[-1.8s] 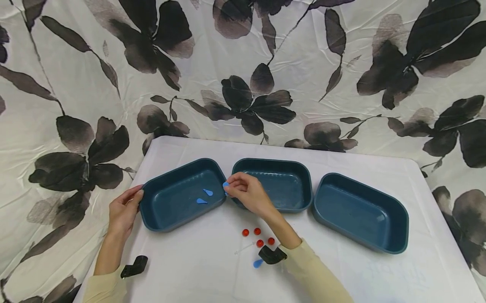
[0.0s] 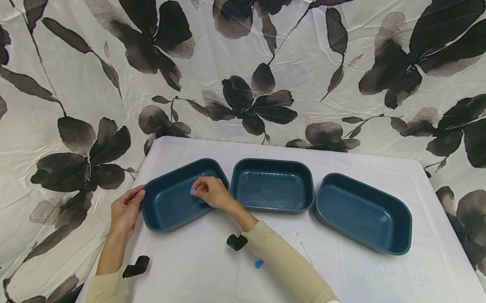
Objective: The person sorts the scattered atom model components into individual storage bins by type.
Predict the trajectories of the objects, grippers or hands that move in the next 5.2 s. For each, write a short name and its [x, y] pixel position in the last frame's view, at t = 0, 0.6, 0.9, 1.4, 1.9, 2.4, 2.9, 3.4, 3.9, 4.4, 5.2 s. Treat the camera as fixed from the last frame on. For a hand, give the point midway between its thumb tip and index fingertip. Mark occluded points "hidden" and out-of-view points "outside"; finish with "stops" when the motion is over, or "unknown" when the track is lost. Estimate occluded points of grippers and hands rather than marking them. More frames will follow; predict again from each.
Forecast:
blue teardrop-shaped model piece: [193, 192] [190, 203] [191, 205] stops
right hand: [188, 191] [185, 201] [187, 201] [187, 199] [192, 195] [199, 192] [212, 193] [223, 199] [233, 208] [241, 221] [248, 245]

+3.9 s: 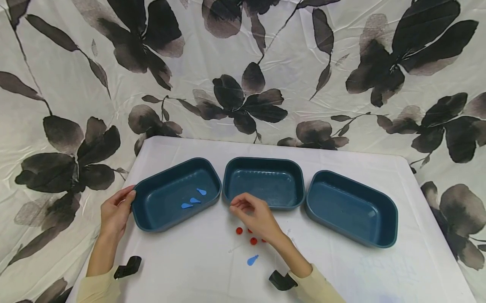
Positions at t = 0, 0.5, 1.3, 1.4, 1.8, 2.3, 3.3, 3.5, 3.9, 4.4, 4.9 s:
blue teardrop-shaped model piece: [252, 260] [252, 260] [252, 260] [252, 260] [252, 260] [250, 262] [242, 244] [238, 239] [231, 231] [221, 221] [210, 210]
right hand: [224, 206] [233, 219] [240, 243] [241, 246] [242, 256] [242, 262] [235, 243] [231, 238] [224, 232] [214, 222] [204, 211]

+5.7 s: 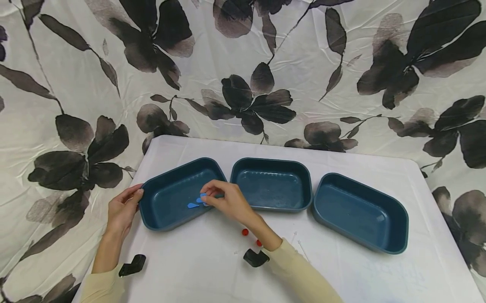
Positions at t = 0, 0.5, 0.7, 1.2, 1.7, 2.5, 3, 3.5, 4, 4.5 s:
blue teardrop-shaped model piece: [204, 195] [194, 190] [191, 190] [184, 194] [180, 200] [177, 208] [178, 212] stops
right hand: [196, 195] [187, 190] [183, 190] [178, 194] [172, 199] [171, 207] [171, 208] [173, 203] [179, 202] [187, 198]

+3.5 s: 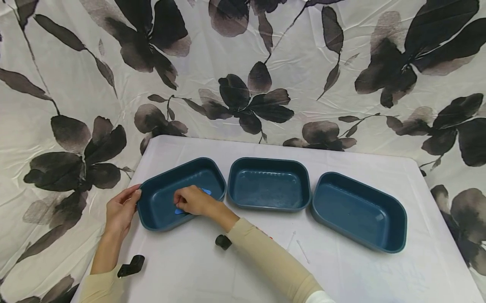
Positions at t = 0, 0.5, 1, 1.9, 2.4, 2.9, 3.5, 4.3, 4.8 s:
left hand: [136, 186] [135, 186] [136, 186] [136, 186] [135, 187] [132, 190] [149, 194] [180, 200] [201, 203]
right hand: [171, 203] [177, 202] [185, 198] [201, 197] [214, 200] [227, 204] [242, 207] [266, 213] [276, 218]

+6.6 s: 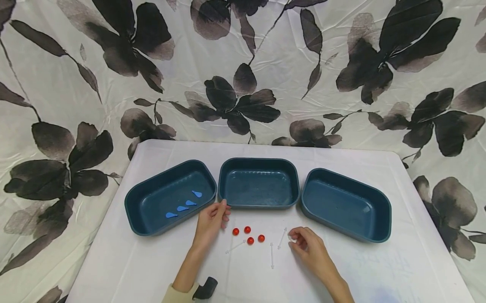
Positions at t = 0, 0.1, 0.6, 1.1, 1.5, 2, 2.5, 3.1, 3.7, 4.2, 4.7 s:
thin clear plastic bond rod: [293, 245] [293, 245] [292, 245] [290, 239] [288, 232] [285, 219] [281, 204] [278, 192] [272, 191] stops
right hand: [283, 238] [283, 239] [284, 239] [282, 234] [280, 226] [277, 211] [275, 195] [272, 183] [265, 182] stops

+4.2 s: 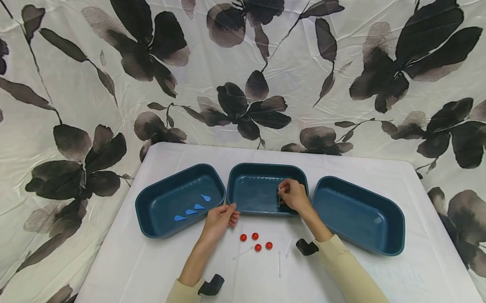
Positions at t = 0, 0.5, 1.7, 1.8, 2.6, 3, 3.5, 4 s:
right hand: [272, 190] [272, 191] [281, 194] [282, 195] [291, 213] [291, 223] [290, 233] [286, 236]

